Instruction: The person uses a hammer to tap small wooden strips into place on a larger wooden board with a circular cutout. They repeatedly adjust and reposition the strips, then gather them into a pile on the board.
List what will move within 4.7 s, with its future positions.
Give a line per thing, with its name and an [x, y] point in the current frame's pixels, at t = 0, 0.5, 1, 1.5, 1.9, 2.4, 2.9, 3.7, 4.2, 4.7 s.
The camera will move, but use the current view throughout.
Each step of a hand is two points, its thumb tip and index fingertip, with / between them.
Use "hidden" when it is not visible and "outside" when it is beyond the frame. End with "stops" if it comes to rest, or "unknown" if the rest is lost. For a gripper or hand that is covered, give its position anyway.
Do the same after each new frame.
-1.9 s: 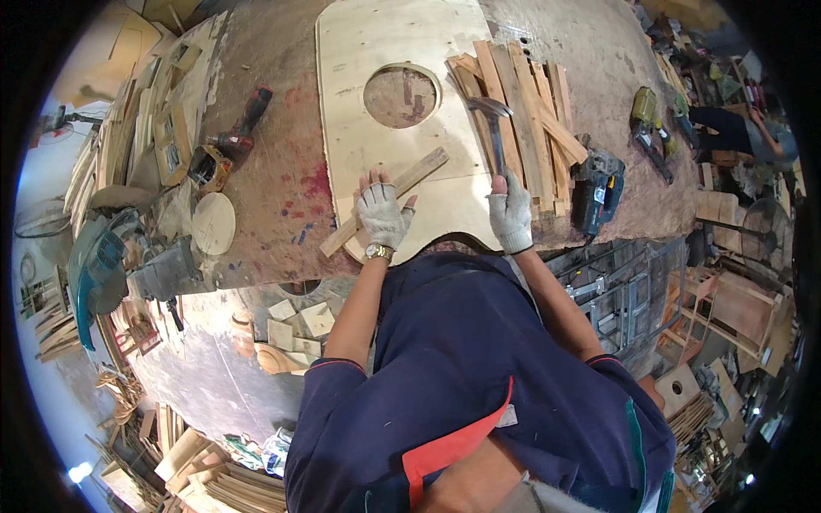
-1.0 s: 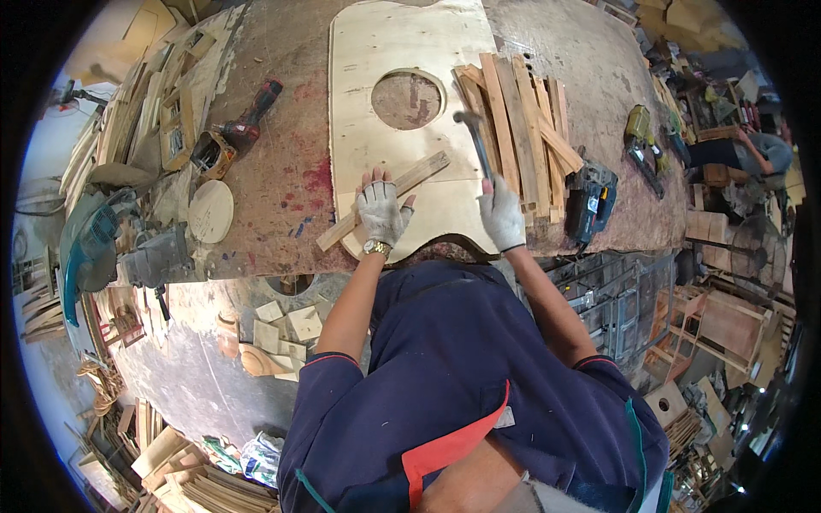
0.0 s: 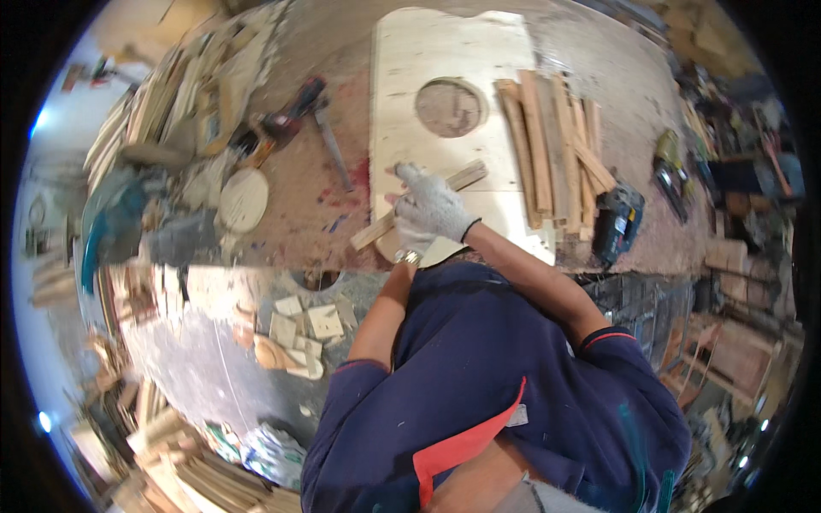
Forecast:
bundle of wooden strips: [417, 206] [417, 179] [412, 185] [407, 176] [411, 168] [410, 163] [404, 165] [411, 163] stops
long wooden strip: hidden hidden hidden hidden hidden hidden hidden hidden [493, 168] [482, 193]
left hand: [432, 214]/[418, 194] [402, 209]/[395, 210] [415, 190]/[424, 189] [415, 190]/[419, 195] [406, 204]/[393, 198] [408, 200]/[396, 201] [426, 188]/[412, 187] [415, 201]/[393, 198] stops
right hand: [397, 196]/[401, 168] [550, 188]/[569, 171] [537, 182]/[548, 167] [469, 189]/[479, 166] [558, 189]/[576, 171] [519, 170]/[531, 149] [481, 181]/[490, 165] [508, 179]/[526, 152] [504, 183]/[508, 163] [497, 240]/[480, 234]

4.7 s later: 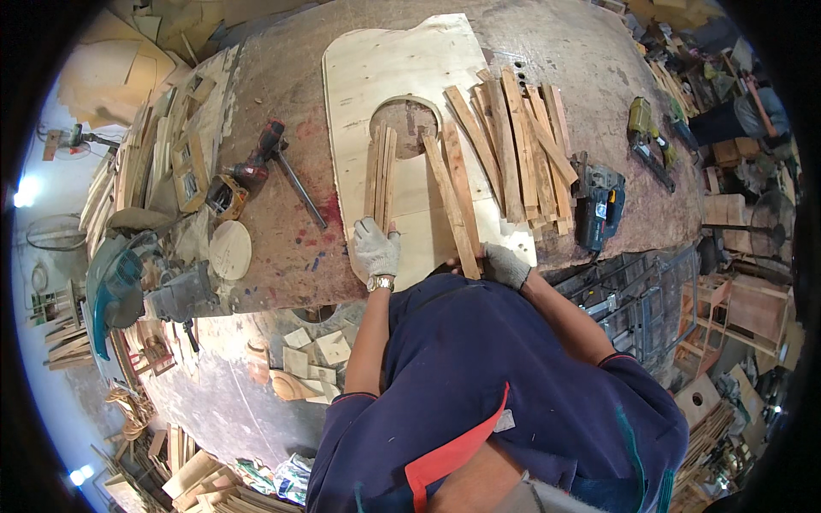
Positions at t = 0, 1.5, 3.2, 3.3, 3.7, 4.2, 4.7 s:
left hand: [392, 225]/[370, 222] [405, 223]/[378, 208] [416, 213]/[373, 203] [418, 213]/[373, 204] [417, 216]/[372, 196] [415, 214]/[375, 196] [420, 213]/[379, 194]
right hand: [473, 249]/[458, 246] [499, 188]/[509, 174] [424, 235]/[427, 226] [420, 240]/[424, 230] [500, 195]/[515, 168] [498, 192]/[513, 166] [494, 186]/[506, 179]

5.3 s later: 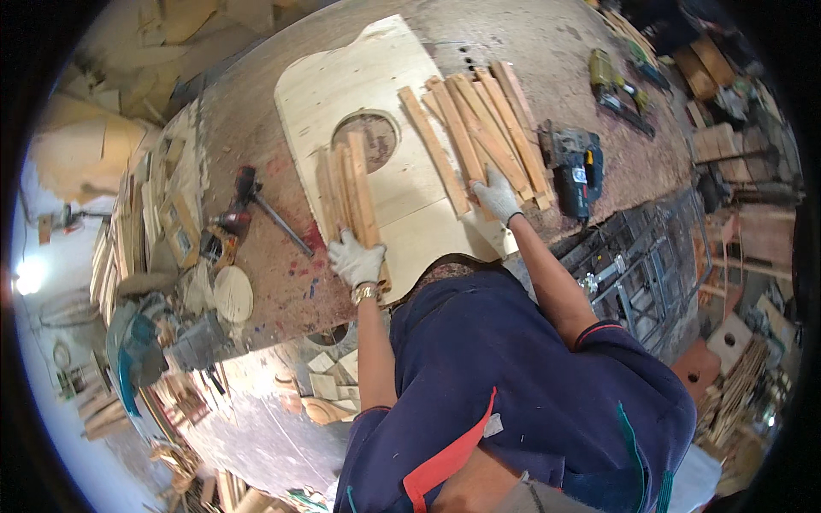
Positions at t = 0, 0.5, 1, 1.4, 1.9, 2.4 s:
bundle of wooden strips: [349, 205] [341, 213] [341, 218] [296, 251] [291, 273] [291, 273]
wooden strip: [457, 132] [452, 134] [458, 135] [459, 136] [420, 148] [373, 216]
left hand: [380, 248]/[335, 224] [374, 253]/[331, 239] [377, 257]/[334, 238] [329, 283]/[292, 275] [352, 236]/[332, 233] [388, 212]/[388, 214]
right hand: [472, 182]/[478, 180] [468, 185]/[481, 169] [473, 184]/[484, 169] [475, 184]/[484, 172] [440, 207]/[443, 190] [461, 201]/[468, 177]

